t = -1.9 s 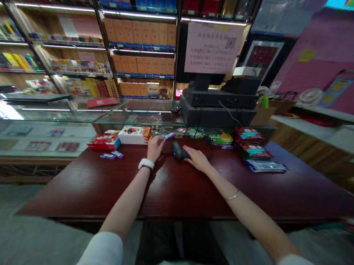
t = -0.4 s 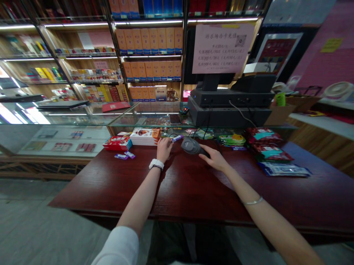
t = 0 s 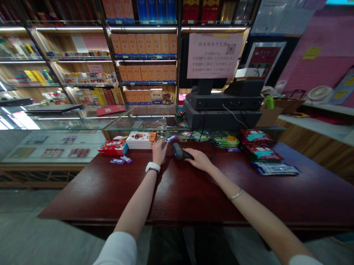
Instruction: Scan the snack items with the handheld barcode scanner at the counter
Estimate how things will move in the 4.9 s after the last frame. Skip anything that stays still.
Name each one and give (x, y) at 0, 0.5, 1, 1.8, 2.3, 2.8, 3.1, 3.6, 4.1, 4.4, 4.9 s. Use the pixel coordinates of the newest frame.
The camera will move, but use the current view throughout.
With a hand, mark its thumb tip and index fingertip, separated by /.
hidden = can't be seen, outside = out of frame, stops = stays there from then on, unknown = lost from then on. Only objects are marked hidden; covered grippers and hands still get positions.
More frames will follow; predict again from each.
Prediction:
small purple candy stick: (171, 138) (172, 138) (179, 140) (184, 144) (198, 148) (228, 154) (232, 160) (232, 160) (228, 156) (234, 153) (236, 152)
left hand: (166, 144)/(167, 143) (167, 144)/(167, 143) (172, 145)/(173, 146) (178, 149)/(178, 149) (193, 155)/(194, 155) (221, 163)/(224, 157) (228, 166)/(233, 162) (231, 171)/(229, 161) (231, 167)/(228, 158) (234, 164)/(233, 157) (237, 162)/(236, 155)
right hand: (186, 159)/(182, 150) (183, 159)/(179, 149) (188, 151)/(185, 142) (192, 153)/(186, 146) (207, 158)/(201, 150) (234, 169)/(229, 158) (236, 173)/(234, 163) (238, 173)/(236, 164) (234, 164)/(230, 155) (238, 161)/(235, 154) (240, 160)/(237, 152)

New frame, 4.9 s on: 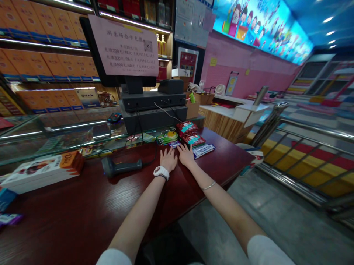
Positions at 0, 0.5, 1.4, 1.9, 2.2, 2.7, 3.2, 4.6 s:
small purple candy stick: outside outside outside outside outside outside outside (46, 202)
left hand: (176, 156)/(175, 149) (176, 156)/(175, 149) (173, 158)/(173, 148) (143, 169)/(144, 155) (111, 184)/(114, 169) (47, 218)/(50, 199) outside (19, 228)/(31, 214)
right hand: (179, 153)/(176, 146) (179, 154)/(175, 147) (176, 154)/(174, 145) (152, 165)/(151, 150) (127, 179)/(125, 162) (69, 216)/(60, 196) (16, 246)/(12, 221) (59, 208)/(57, 201)

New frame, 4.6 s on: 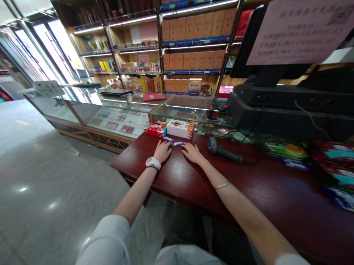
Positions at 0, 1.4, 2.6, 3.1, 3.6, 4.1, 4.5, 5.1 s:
black handheld barcode scanner: (221, 150) (221, 150) (221, 150) (221, 150) (221, 150) (217, 149) (225, 152) (228, 148)
small purple candy stick: (178, 144) (217, 128) (224, 143) (222, 145) (206, 134) (207, 135) (210, 138) (208, 137)
left hand: (171, 149)/(173, 145) (208, 143)/(215, 133) (215, 145)/(217, 140) (213, 145)/(215, 145) (198, 136)/(200, 136) (199, 137)/(200, 137) (201, 139)/(203, 139) (198, 138)/(201, 137)
right hand: (183, 151)/(181, 146) (220, 147)/(217, 134) (233, 145)/(227, 142) (230, 147)/(224, 144) (225, 151)/(224, 138) (228, 159)/(219, 146) (232, 160)/(227, 146) (234, 156)/(230, 144)

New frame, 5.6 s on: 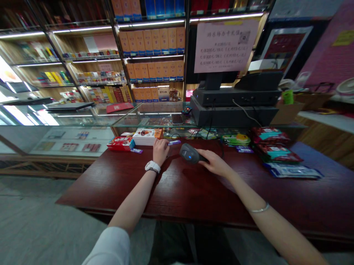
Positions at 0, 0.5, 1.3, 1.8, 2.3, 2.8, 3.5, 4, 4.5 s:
black handheld barcode scanner: (192, 155) (191, 156) (187, 151) (183, 148) (184, 149) (189, 149) stops
small purple candy stick: (174, 143) (175, 145) (173, 141) (174, 141) (178, 143) (182, 147) (199, 145) (237, 153) (250, 149)
left hand: (167, 146)/(169, 145) (168, 147)/(171, 147) (166, 144)/(168, 144) (167, 144)/(169, 144) (169, 146)/(171, 146) (175, 148)/(177, 149) (191, 149)/(191, 150) (226, 156)/(226, 157) (241, 151)/(245, 149)
right hand: (199, 162)/(193, 150) (197, 163)/(191, 151) (193, 158)/(188, 145) (188, 153)/(185, 142) (188, 151)/(185, 139) (188, 148)/(184, 145) (205, 147)/(202, 145) (245, 155)/(242, 152) (255, 159)/(252, 153)

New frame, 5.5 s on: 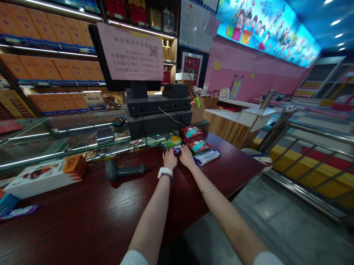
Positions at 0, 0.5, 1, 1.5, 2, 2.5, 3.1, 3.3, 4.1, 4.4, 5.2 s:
small purple candy stick: (19, 212) (19, 212) (19, 212) (19, 212) (19, 212) (19, 212) (19, 212) (19, 212) (51, 206) (76, 201) (85, 179)
left hand: (172, 158)/(177, 150) (174, 158)/(178, 151) (174, 158)/(177, 150) (166, 159)/(167, 147) (150, 172)/(150, 156) (98, 197)/(96, 180) (16, 235)/(7, 222) (12, 236)/(4, 224) (29, 228)/(40, 208) (52, 223)/(64, 210) (63, 193)/(71, 186)
right hand: (183, 156)/(179, 150) (181, 156)/(179, 148) (179, 156)/(177, 148) (174, 155)/(174, 147) (156, 168)/(154, 154) (113, 192)/(107, 176) (39, 233)/(31, 215) (33, 230)/(25, 215) (55, 213)/(46, 210) (84, 204)/(78, 201) (96, 178)/(88, 177)

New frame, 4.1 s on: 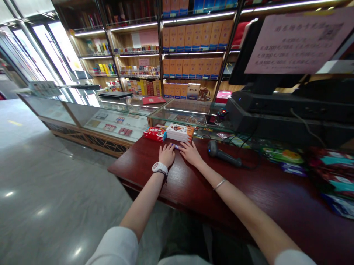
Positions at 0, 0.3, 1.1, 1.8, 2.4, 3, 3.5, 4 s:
black handheld barcode scanner: (221, 154) (221, 154) (221, 154) (221, 154) (221, 154) (221, 154) (217, 152) (230, 160)
small purple candy stick: (178, 147) (188, 153) (202, 143) (237, 144) (235, 147) (224, 137) (219, 137) (219, 139)
left hand: (173, 152)/(176, 145) (181, 156)/(185, 154) (195, 144)/(198, 143) (229, 145)/(231, 147) (228, 149)/(231, 148) (218, 141)/(218, 139) (212, 142)/(212, 142) (213, 144)/(213, 143)
right hand: (181, 152)/(177, 148) (193, 158)/(189, 153) (212, 146)/(206, 143) (247, 147)/(243, 146) (244, 150)/(240, 149) (237, 154)/(237, 145) (220, 160)/(217, 148) (235, 170)/(231, 154)

